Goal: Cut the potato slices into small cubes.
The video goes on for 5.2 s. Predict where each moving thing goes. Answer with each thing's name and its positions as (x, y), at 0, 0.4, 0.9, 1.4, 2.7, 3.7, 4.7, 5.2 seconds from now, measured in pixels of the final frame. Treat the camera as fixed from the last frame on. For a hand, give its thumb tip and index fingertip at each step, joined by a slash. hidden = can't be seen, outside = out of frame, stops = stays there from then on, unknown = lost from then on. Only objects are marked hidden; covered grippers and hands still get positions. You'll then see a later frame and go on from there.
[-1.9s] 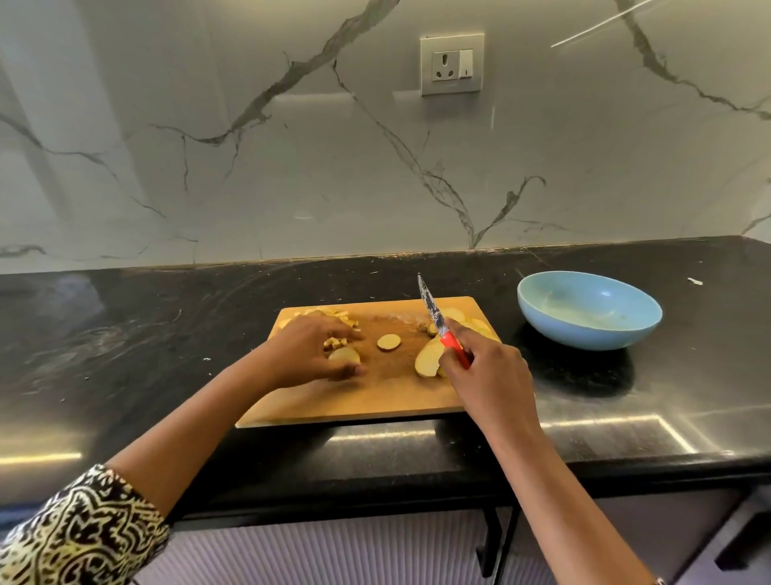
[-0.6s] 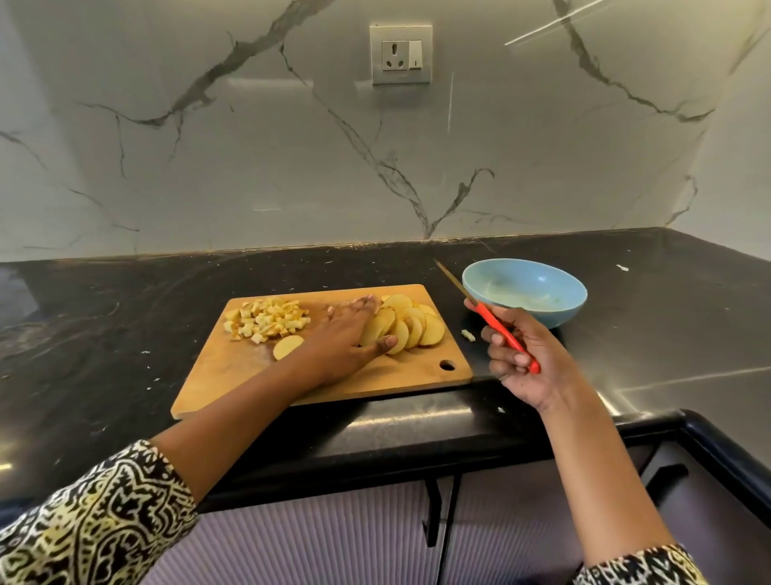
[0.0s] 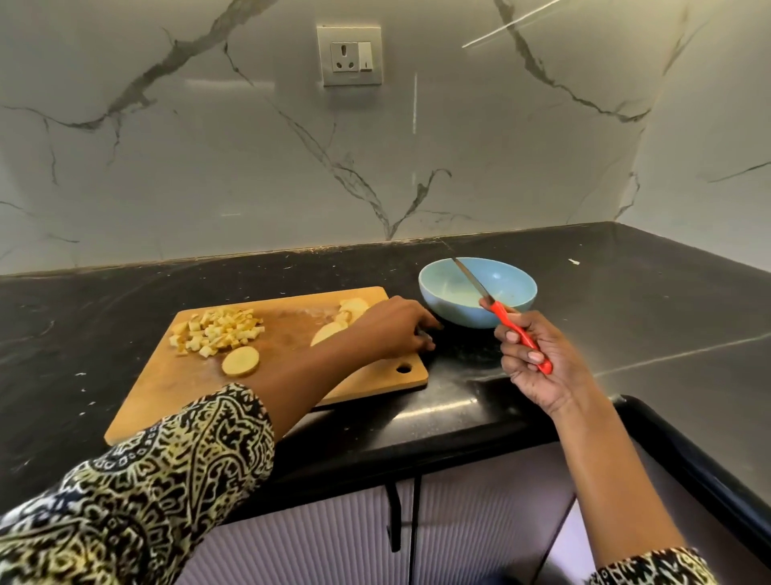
red-handled knife: (498, 309) (494, 310) (391, 326) (298, 341) (287, 346) (297, 353) (303, 356) (289, 358)
round potato slice: (241, 361) (241, 361) (241, 361) (241, 361) (268, 351) (265, 351) stops
small potato bit: (423, 334) (359, 314) (266, 285) hidden hidden hidden hidden hidden
left hand: (434, 340)/(442, 322) (429, 332)/(436, 331) (266, 290)/(273, 281) (215, 313)/(229, 286) (262, 360)/(265, 342) (259, 362)/(261, 350) (250, 359)/(254, 345) (244, 369)/(258, 360)
right hand: (504, 317)/(478, 302) (499, 318)/(474, 304) (385, 329)/(365, 310) (296, 353)/(289, 323) (280, 335)/(274, 330) (294, 346)/(277, 326) (304, 348)/(278, 327) (280, 354)/(270, 343)

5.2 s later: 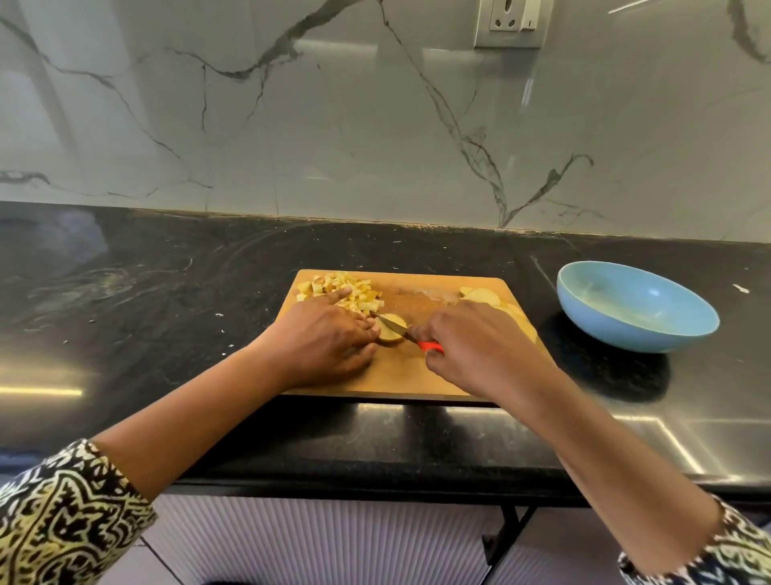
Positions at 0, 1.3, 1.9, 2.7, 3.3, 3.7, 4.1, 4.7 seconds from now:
red-handled knife: (422, 343) (420, 369) (433, 364) (474, 325) (472, 337) (453, 354) (442, 358) (444, 353)
left hand: (377, 345)/(380, 336) (373, 347)/(381, 339) (375, 347)/(382, 341) (409, 337)/(418, 313) (402, 334)/(398, 317) (399, 335)/(401, 297) (399, 337)/(403, 311) (400, 340)/(400, 317)
right hand: (417, 337)/(401, 322) (418, 366)/(397, 335) (437, 361)/(413, 326) (470, 342)/(472, 301) (473, 340)/(469, 294) (455, 344)/(442, 305) (441, 347)/(430, 304) (440, 342)/(427, 299)

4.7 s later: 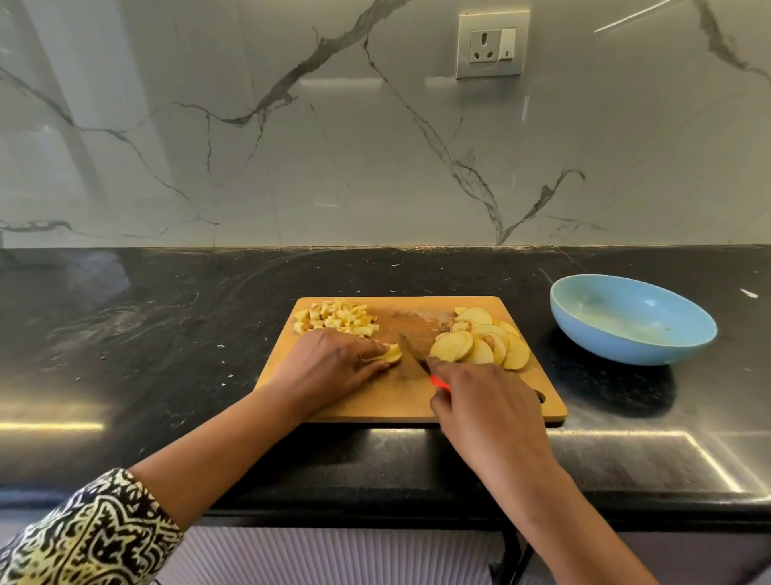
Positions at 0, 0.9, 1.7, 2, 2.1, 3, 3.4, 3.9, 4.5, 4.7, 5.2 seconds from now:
red-handled knife: (431, 375) (434, 392) (421, 376) (414, 382) (401, 369) (407, 383) (422, 404) (403, 380) (395, 398) (397, 396) (458, 332)
left hand: (391, 363)/(391, 341) (382, 363)/(387, 342) (377, 356)/(381, 343) (381, 362)/(386, 346) (381, 360)/(386, 347) (372, 359)/(375, 346) (373, 360)/(375, 348) (364, 353)/(365, 340) (363, 355)/(364, 346) (360, 350)/(360, 340) (397, 370)/(413, 341)
right hand: (426, 365)/(413, 323) (430, 383)/(411, 344) (415, 366)/(400, 330) (411, 371)/(396, 349) (407, 368)/(392, 357) (405, 372)/(387, 341) (416, 401)/(399, 365) (395, 371)/(382, 328) (390, 392)/(378, 372) (390, 392)/(379, 356) (456, 347)/(456, 308)

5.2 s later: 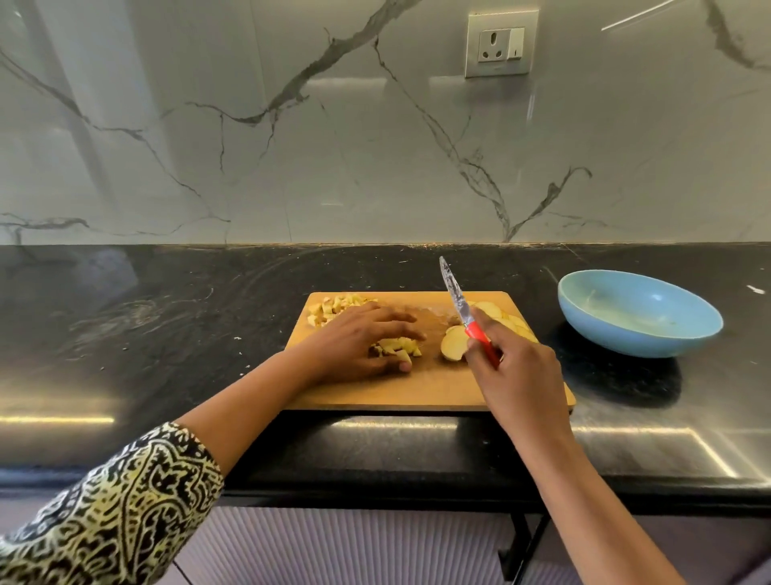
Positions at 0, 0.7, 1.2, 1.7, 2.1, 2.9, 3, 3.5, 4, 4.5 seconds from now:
red-handled knife: (470, 323) (472, 327) (477, 326) (502, 323) (505, 327) (449, 362) (447, 360) (445, 356) (469, 384) (451, 353)
round potato slice: (398, 349) (362, 328) hidden hidden hidden hidden hidden hidden hidden hidden
oval potato slice: (455, 344) (455, 344) (455, 344) (455, 344) (464, 341) (401, 348) (402, 347) (411, 346) stops
left hand: (409, 361)/(424, 333) (362, 304)/(367, 299) (393, 337)/(398, 335) (373, 296)/(382, 283) (455, 352)/(461, 312) (400, 364)/(394, 339) (396, 354)/(396, 336) (407, 346)/(405, 330) stops
right hand: (467, 338)/(468, 300) (472, 336)/(472, 300) (477, 335)/(478, 301) (504, 330)/(506, 300) (505, 335)/(508, 303) (450, 361)/(435, 329) (452, 357)/(435, 330) (446, 355)/(429, 333) (476, 381)/(447, 362) (454, 352)/(433, 326)

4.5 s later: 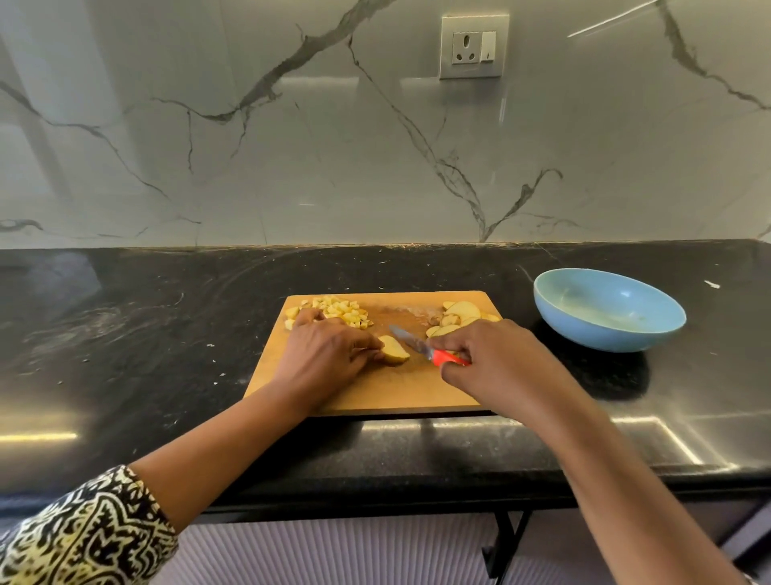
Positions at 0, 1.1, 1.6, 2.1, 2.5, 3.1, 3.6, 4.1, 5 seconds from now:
red-handled knife: (432, 355) (444, 382) (418, 373) (419, 399) (420, 380) (463, 340) (465, 341) (461, 374) (432, 373)
oval potato slice: (393, 350) (395, 356) (394, 352) (396, 354) (396, 351) (405, 357) (397, 353) (399, 351) (377, 350)
left hand: (385, 349)/(383, 336) (381, 348)/(383, 328) (379, 353)/(385, 347) (387, 352)/(387, 347) (384, 355)/(382, 339) (431, 384)/(418, 330) (402, 367)/(408, 341) (381, 353)/(390, 338) (384, 351)/(384, 311)
right hand: (435, 354)/(413, 328) (446, 374)/(421, 344) (414, 366)/(398, 339) (413, 388)/(398, 352) (420, 379)/(404, 350) (458, 348)/(457, 316) (462, 350)/(464, 316) (459, 381)/(451, 339) (424, 366)/(413, 354)

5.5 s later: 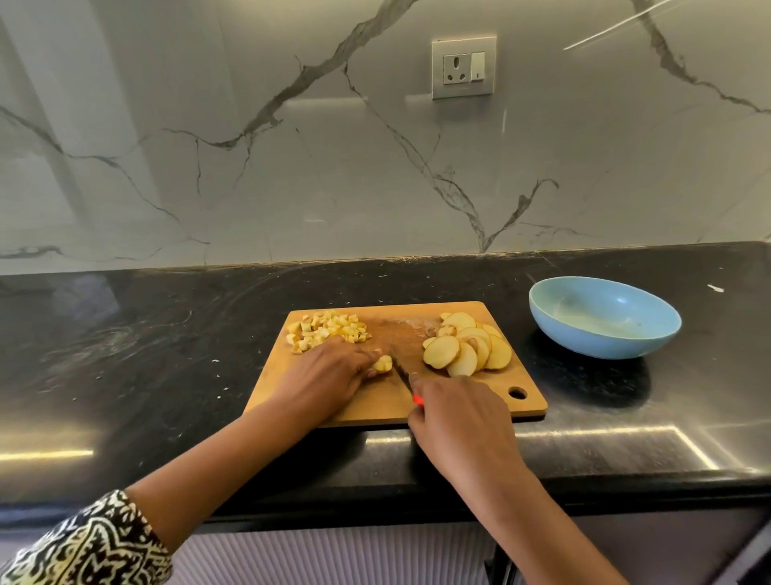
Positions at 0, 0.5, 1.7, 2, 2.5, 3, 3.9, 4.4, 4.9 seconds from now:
red-handled knife: (414, 394) (424, 388) (426, 381) (425, 383) (399, 373) (405, 385) (405, 357) (411, 395) (408, 391)
left hand: (376, 362)/(385, 341) (385, 365)/(383, 326) (379, 364)/(378, 343) (376, 365)/(374, 345) (378, 367)/(375, 351) (371, 364)/(371, 344) (375, 361)/(370, 344) (375, 360)/(370, 339) (367, 361)/(370, 351)
right hand: (406, 382)/(398, 369) (419, 374)/(406, 342) (418, 376)/(409, 336) (418, 377)/(408, 337) (404, 379)/(390, 368) (400, 379)/(389, 361) (395, 356)/(391, 338) (401, 387)/(388, 349) (400, 382)/(390, 349)

